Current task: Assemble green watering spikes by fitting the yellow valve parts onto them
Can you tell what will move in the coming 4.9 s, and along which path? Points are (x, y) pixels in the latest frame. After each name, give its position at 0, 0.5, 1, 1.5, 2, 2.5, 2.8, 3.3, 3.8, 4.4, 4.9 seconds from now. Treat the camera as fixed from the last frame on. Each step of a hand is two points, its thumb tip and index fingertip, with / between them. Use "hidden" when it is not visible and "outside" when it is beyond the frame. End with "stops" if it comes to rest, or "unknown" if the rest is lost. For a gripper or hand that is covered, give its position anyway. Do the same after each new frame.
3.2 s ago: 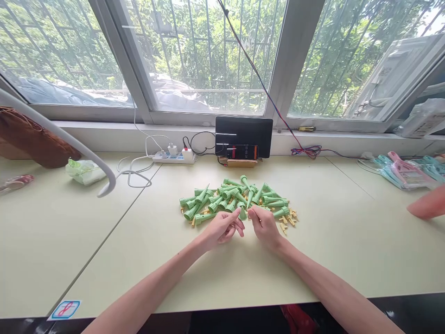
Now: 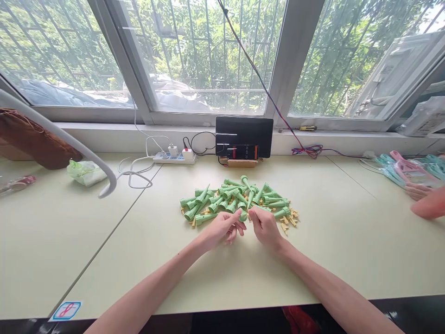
green watering spike: (243, 216) (248, 226) (245, 224) (244, 222) (245, 225) (246, 228) (246, 228) (245, 223) (246, 225) (239, 219) (236, 216)
yellow T-shaped valve body: (248, 213) (248, 215) (248, 214) (249, 214) (249, 215) (249, 218) (248, 217) (249, 215) (248, 216) (244, 210) (242, 205)
left hand: (241, 209)/(246, 233) (246, 216)/(240, 228) (245, 220)/(242, 216) (244, 221)/(242, 213) (247, 217)/(243, 215) (246, 216)/(243, 223) (247, 217)/(242, 222) (248, 219)/(246, 217) (248, 218)/(245, 221) (242, 209)/(243, 217) (237, 205)/(244, 209)

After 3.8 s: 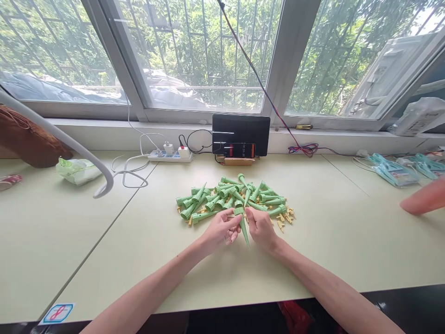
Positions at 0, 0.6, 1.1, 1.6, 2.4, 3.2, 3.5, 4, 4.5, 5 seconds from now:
green watering spike: (243, 224) (236, 218) (233, 214) (236, 227) (236, 227) (236, 218) (233, 218) (236, 226) stops
yellow T-shaped valve body: (245, 214) (241, 208) (238, 203) (242, 214) (242, 215) (241, 212) (239, 210) (241, 221) stops
left hand: (245, 216)/(241, 220) (239, 208)/(240, 216) (234, 204)/(240, 208) (240, 213)/(239, 222) (240, 213)/(238, 223) (238, 208)/(238, 212) (238, 210)/(236, 203) (239, 218)/(238, 211) (244, 231)/(241, 239) (245, 230)/(236, 239)
right hand: (247, 210)/(250, 224) (250, 208)/(245, 221) (250, 208)/(245, 219) (239, 219)/(246, 223) (238, 219)/(246, 223) (239, 218)/(245, 219) (258, 198)/(255, 208) (258, 197)/(258, 206) (252, 209)/(251, 210) (262, 212)/(258, 214)

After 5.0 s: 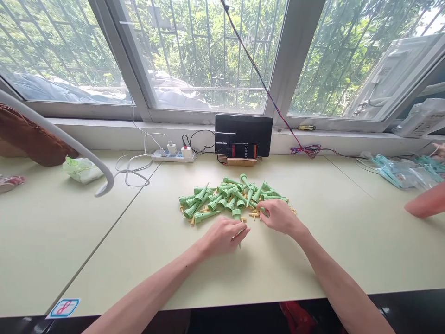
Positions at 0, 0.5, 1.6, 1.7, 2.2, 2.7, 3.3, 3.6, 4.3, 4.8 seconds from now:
green watering spike: (238, 224) (238, 224) (238, 225) (238, 225) (238, 225) (238, 225) (237, 226) (238, 226) (235, 211) (236, 213)
yellow T-shaped valve body: (243, 221) (244, 221) (243, 221) (243, 221) (243, 221) (243, 221) (243, 221) (243, 221) (240, 212) (237, 204)
left hand: (246, 230)/(237, 239) (248, 231)/(237, 241) (185, 208)/(180, 214) (184, 208)/(180, 213) (194, 198)/(192, 206) (244, 214)/(244, 218) (239, 213)/(239, 208) (240, 216)/(240, 212) (233, 201)/(230, 199) (235, 200)/(235, 198)
right hand: (263, 213)/(260, 214) (262, 213)/(262, 218) (253, 207)/(258, 217) (253, 207)/(258, 217) (252, 207)/(255, 216) (246, 211)/(243, 216) (250, 204)/(247, 205) stops

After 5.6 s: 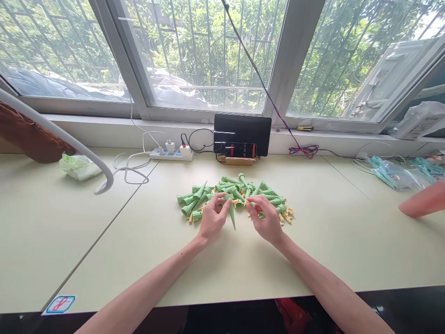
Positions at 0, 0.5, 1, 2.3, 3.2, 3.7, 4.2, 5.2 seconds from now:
left hand: (233, 201)/(229, 197) (235, 203)/(233, 199) (241, 211)/(235, 195) stops
right hand: (250, 206)/(245, 203) (246, 207)/(242, 205) (245, 208)/(242, 206) (245, 207)/(242, 204) (243, 208)/(242, 209) stops

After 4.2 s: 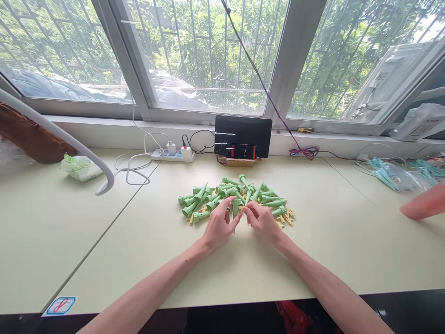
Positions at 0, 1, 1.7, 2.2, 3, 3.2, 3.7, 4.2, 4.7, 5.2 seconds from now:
right hand: (245, 209)/(245, 214) (244, 209)/(244, 213) (247, 206)/(244, 209) (245, 209)/(245, 213) (245, 209)/(246, 217) (243, 211)/(244, 213) (244, 210)/(244, 215) (244, 209)/(245, 218) (244, 209)/(249, 222) (246, 206)/(251, 221)

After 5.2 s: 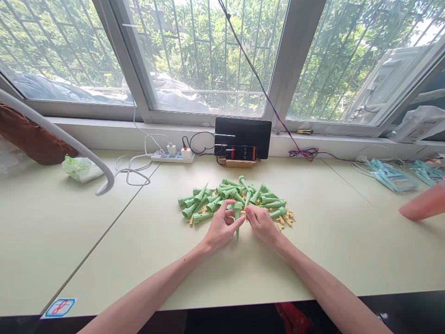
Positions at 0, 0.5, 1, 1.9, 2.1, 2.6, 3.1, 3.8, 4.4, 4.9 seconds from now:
right hand: (246, 208)/(251, 222) (246, 209)/(252, 225) (245, 207)/(253, 230) (244, 209)/(249, 223) (245, 208)/(250, 224) (244, 207)/(248, 222) (244, 208)/(249, 223) (245, 207)/(249, 222) (243, 206)/(253, 221) (243, 206)/(255, 221)

